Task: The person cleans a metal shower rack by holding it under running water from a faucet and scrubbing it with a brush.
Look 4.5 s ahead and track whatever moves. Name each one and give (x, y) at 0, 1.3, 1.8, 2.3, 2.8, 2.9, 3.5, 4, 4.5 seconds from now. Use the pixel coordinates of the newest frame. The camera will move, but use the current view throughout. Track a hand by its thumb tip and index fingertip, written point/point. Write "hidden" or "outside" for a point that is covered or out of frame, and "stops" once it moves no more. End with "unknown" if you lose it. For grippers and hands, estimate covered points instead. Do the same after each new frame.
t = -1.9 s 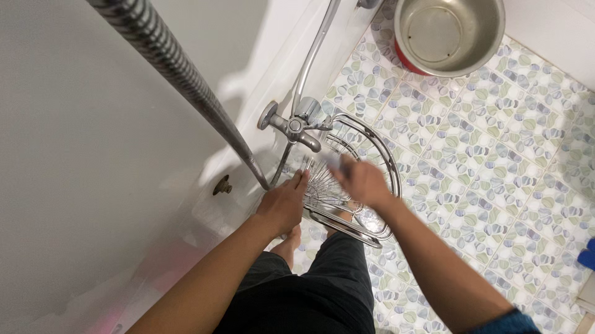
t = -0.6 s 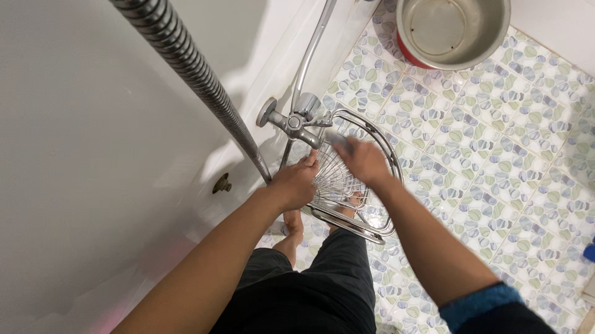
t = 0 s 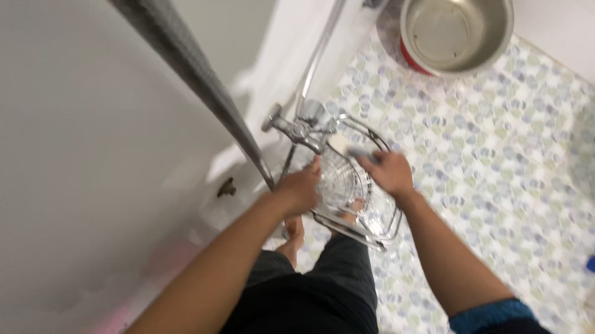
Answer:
white scrub brush with grey handle: (353, 151) (344, 161) (333, 168) (350, 160) (325, 188) (323, 194) (322, 204) (321, 206) (338, 171)
left hand: (317, 196)/(319, 168) (321, 206)/(313, 171) (322, 191)/(309, 179) stops
right hand: (360, 158)/(376, 172) (341, 175)/(352, 184) (329, 181)/(339, 179) (344, 175)/(358, 173) (320, 203)/(334, 203) (318, 209)/(331, 206) (316, 218)/(330, 213) (316, 215)/(328, 213) (336, 180)/(347, 177)

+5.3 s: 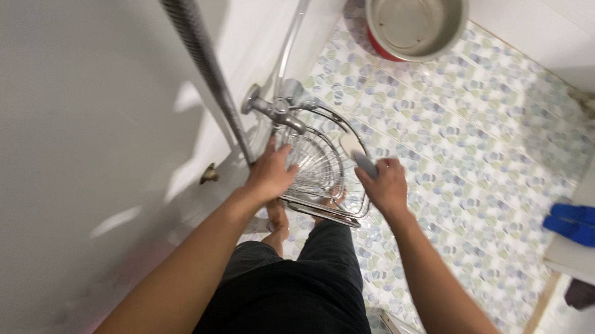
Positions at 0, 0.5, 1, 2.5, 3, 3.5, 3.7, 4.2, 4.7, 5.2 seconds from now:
metal wire corner shower rack: (320, 167) (326, 165) (332, 162) (348, 158) stops
white scrub brush with grey handle: (360, 158) (363, 189) (382, 153) (311, 142) (311, 157) (321, 179) (321, 181) (321, 177) (321, 177) (319, 159)
left hand: (296, 167)/(289, 145) (302, 149)/(289, 132) (302, 171)/(274, 140) (300, 191)/(291, 147) stops
right hand: (356, 172)/(371, 173) (363, 201)/(359, 206) (382, 165)/(386, 173) (312, 150)/(323, 152) (309, 171)/(323, 169) (324, 193)/(334, 187) (324, 196)/(333, 188) (325, 194)/(332, 179) (325, 195)/(333, 178) (324, 173)/(333, 170)

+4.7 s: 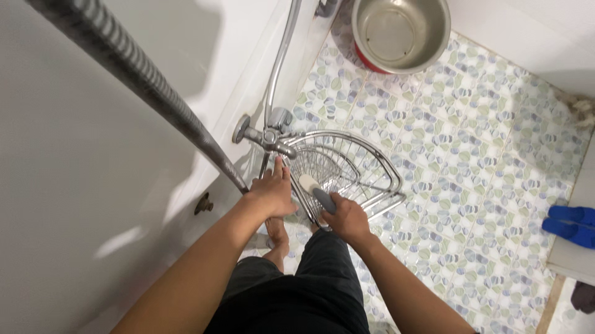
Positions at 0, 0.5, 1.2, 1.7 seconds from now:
white scrub brush with grey handle: (318, 193) (315, 175) (309, 174) (306, 165)
right hand: (323, 211)/(330, 193) (320, 190)/(329, 186) (310, 189)/(320, 184) (307, 179)/(316, 169)

